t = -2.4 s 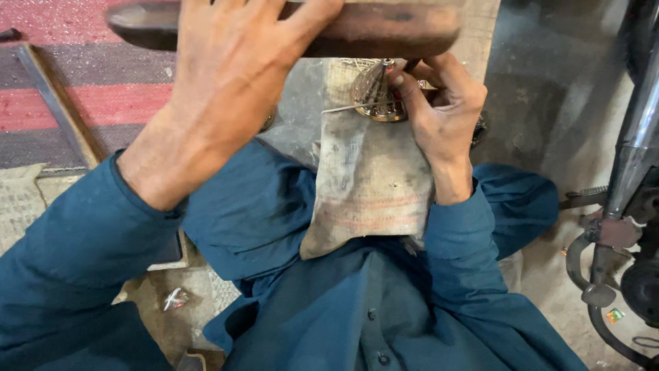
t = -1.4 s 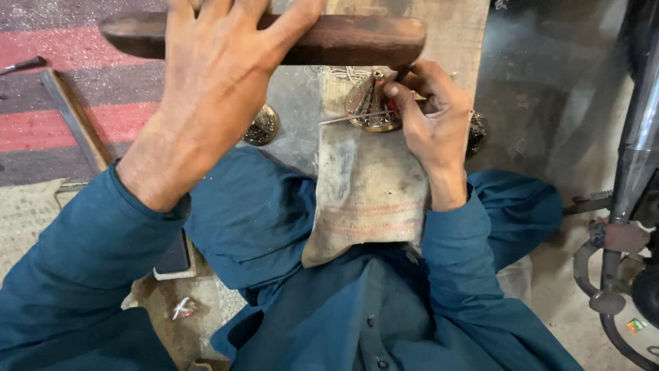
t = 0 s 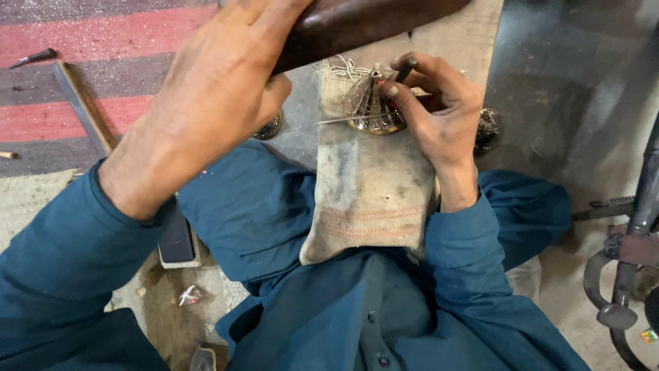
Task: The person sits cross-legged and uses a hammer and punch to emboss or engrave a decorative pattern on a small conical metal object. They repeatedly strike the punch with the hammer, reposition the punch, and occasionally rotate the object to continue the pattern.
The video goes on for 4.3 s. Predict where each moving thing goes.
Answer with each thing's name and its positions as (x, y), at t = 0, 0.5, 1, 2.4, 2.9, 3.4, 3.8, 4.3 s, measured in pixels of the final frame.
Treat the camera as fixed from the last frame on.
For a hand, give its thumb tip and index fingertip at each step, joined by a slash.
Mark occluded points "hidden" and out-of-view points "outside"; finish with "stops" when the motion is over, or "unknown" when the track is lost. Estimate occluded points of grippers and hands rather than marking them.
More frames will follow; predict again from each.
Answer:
dark wooden mallet stick: (324, 29) (281, 28) (315, 17) (329, 16) (295, 11) outside outside (272, 37)
small steel punch: (401, 76) (398, 78) (399, 70) (404, 69) (398, 75) (392, 72) (388, 67) (437, 54)
left hand: (263, 52)/(312, 5) (255, 48)/outside (261, 51)/outside (278, 45)/outside (265, 40)/outside unknown
right hand: (388, 85)/(397, 63) (388, 88)/(393, 61) (390, 83)/(397, 58) (393, 81)/(401, 57) (391, 84)/(397, 54) (384, 82)/(386, 58) (376, 78)/(379, 58) (433, 53)/(433, 36)

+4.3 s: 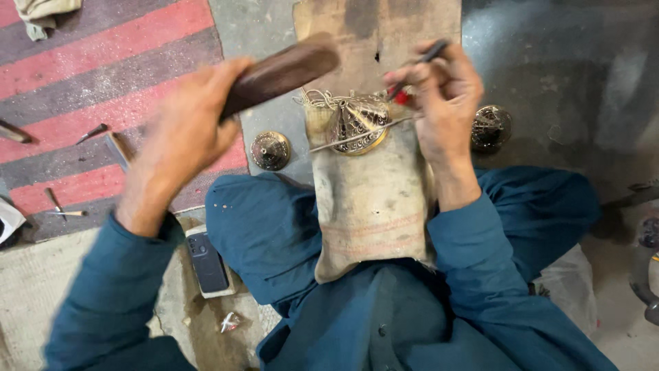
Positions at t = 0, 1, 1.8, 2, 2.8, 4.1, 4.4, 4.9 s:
dark wooden mallet stick: (245, 91) (290, 218) (290, 218) (290, 218) (290, 218) (253, 138) (212, 146) (229, 140)
small steel punch: (420, 65) (486, 118) (472, 112) (475, 112) (544, 178) (414, 83) (409, 88) (412, 81)
engraved brass cone: (358, 129) (358, 129) (358, 129) (358, 129) (376, 109) (349, 131) stops
left hand: (231, 118)/(249, 66) (312, 323)/(303, 326) (329, 313)/(318, 319) (321, 304)/(303, 303) (398, 128)/(410, 42) (291, 141)/(283, 84) (266, 114)/(287, 74) (268, 113)/(287, 79)
right hand: (416, 66)/(414, 49) (482, 107)/(484, 98) (460, 104)/(465, 92) (458, 102)/(471, 83) (543, 150)/(549, 134) (409, 84)/(416, 66) (402, 82)/(411, 67) (401, 84)/(413, 71)

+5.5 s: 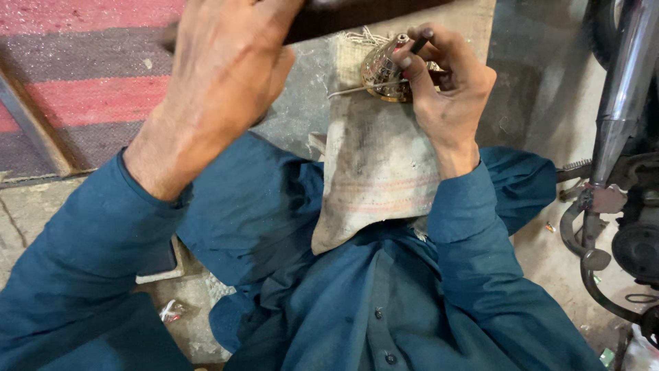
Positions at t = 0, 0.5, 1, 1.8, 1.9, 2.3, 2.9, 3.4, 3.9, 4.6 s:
dark wooden mallet stick: (309, 19) (318, 3) (316, 1) outside outside outside outside outside outside outside
small steel punch: (416, 47) (419, 45) (426, 45) (401, 68) (404, 65) (404, 62) (405, 54) (394, 56) (396, 57) (389, 59)
right hand: (403, 52)/(415, 34) (406, 40)/(416, 19) (413, 46)/(422, 24) (398, 67)/(410, 45) (394, 68)/(406, 50) (394, 67)/(403, 51) (393, 62)/(406, 36) (389, 66)/(393, 45) (385, 65)/(395, 44) (377, 68)/(386, 46)

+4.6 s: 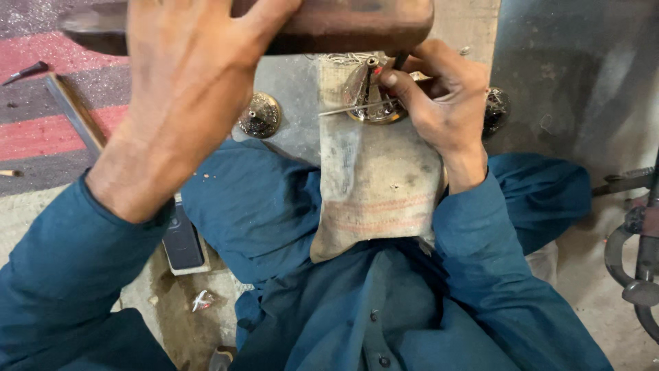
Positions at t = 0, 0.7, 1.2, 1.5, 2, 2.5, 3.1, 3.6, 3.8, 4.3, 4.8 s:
dark wooden mallet stick: (252, 27) (285, 10) outside (202, 19) (271, 168) (259, 180) (283, 172) (299, 67) (262, 67) (283, 53) (245, 48)
small steel punch: (397, 64) (393, 64) (390, 57) (412, 43) (485, 64) (477, 71) (395, 68) (401, 59) (397, 68) (401, 54) (399, 58)
engraved brass cone: (373, 95) (373, 95) (373, 95) (373, 95) (373, 95) (386, 87) (374, 94) stops
left hand: (245, 45)/outside (239, 35)/outside (245, 16)/outside (221, 31)/outside (288, 182)/(284, 133) (399, 115)/(382, 40) (305, 186)/(291, 144) (299, 102)/(307, 5) (273, 71)/outside (272, 53)/outside (269, 42)/outside
right hand: (386, 75)/(394, 51) (386, 77)/(388, 49) (377, 69)/(384, 43) (407, 48)/(407, 30) (482, 58)/(491, 41) (464, 66)/(478, 41) (389, 77)/(393, 49) (395, 68)/(404, 40) (388, 62)/(398, 48) (390, 63)/(403, 36) (391, 65)/(394, 42)

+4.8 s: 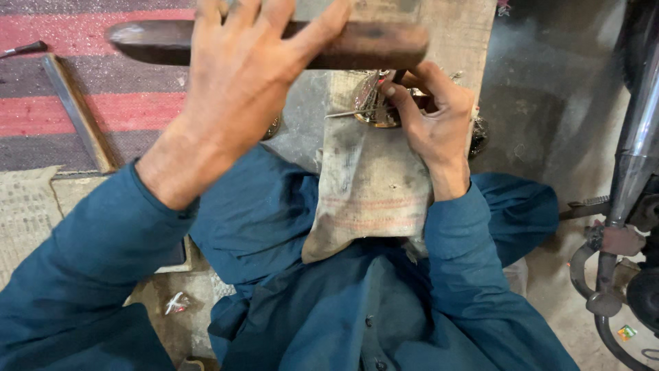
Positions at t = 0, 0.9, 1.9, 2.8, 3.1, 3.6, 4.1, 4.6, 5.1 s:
dark wooden mallet stick: (271, 44) (310, 23) (327, 36) (297, 12) (306, 12) (295, 7) (343, 8) (333, 5) outside
small steel punch: (396, 78) (393, 77) (390, 82) (387, 82) (391, 77) (390, 73) (389, 76) (383, 81) (382, 79)
left hand: (283, 47)/(336, 8) (284, 33)/outside (277, 60)/(325, 10) (277, 36)/outside (272, 48)/outside (273, 31)/outside (295, 63)/outside (274, 44)/outside (284, 41)/outside
right hand: (389, 84)/(393, 63) (388, 87)/(392, 64) (378, 91)/(387, 66) (380, 93)/(384, 64) (381, 87)/(385, 64) (381, 86)/(386, 60) (379, 88)/(385, 63) (373, 91)/(380, 60) (374, 92)/(376, 66)

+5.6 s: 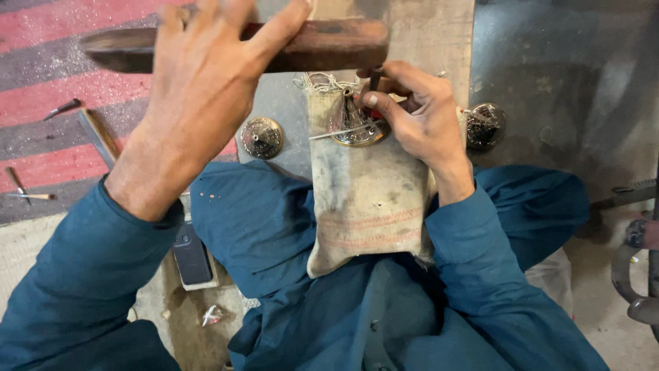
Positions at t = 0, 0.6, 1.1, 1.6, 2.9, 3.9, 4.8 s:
dark wooden mallet stick: (237, 47) (238, 23) (226, 130) (294, 308) stops
small steel punch: (374, 83) (373, 77) (434, 55) (420, 112) (410, 77) (429, 81) (439, 82)
engraved brass cone: (356, 121) (356, 121) (356, 121) (356, 121) (313, 182) (347, 209) (334, 94)
left hand: (249, 59)/(290, 4) (239, 40)/(289, 5) (232, 146)/(227, 93) (311, 128)/(305, 101) (272, 164)/(276, 153) (301, 188)/(307, 182) (291, 49)/(285, 4)
right hand: (368, 98)/(366, 70) (366, 92)/(368, 65) (430, 57)/(432, 43) (409, 109)/(407, 83) (390, 67)/(394, 51) (403, 52)/(392, 35) (409, 54)/(408, 20)

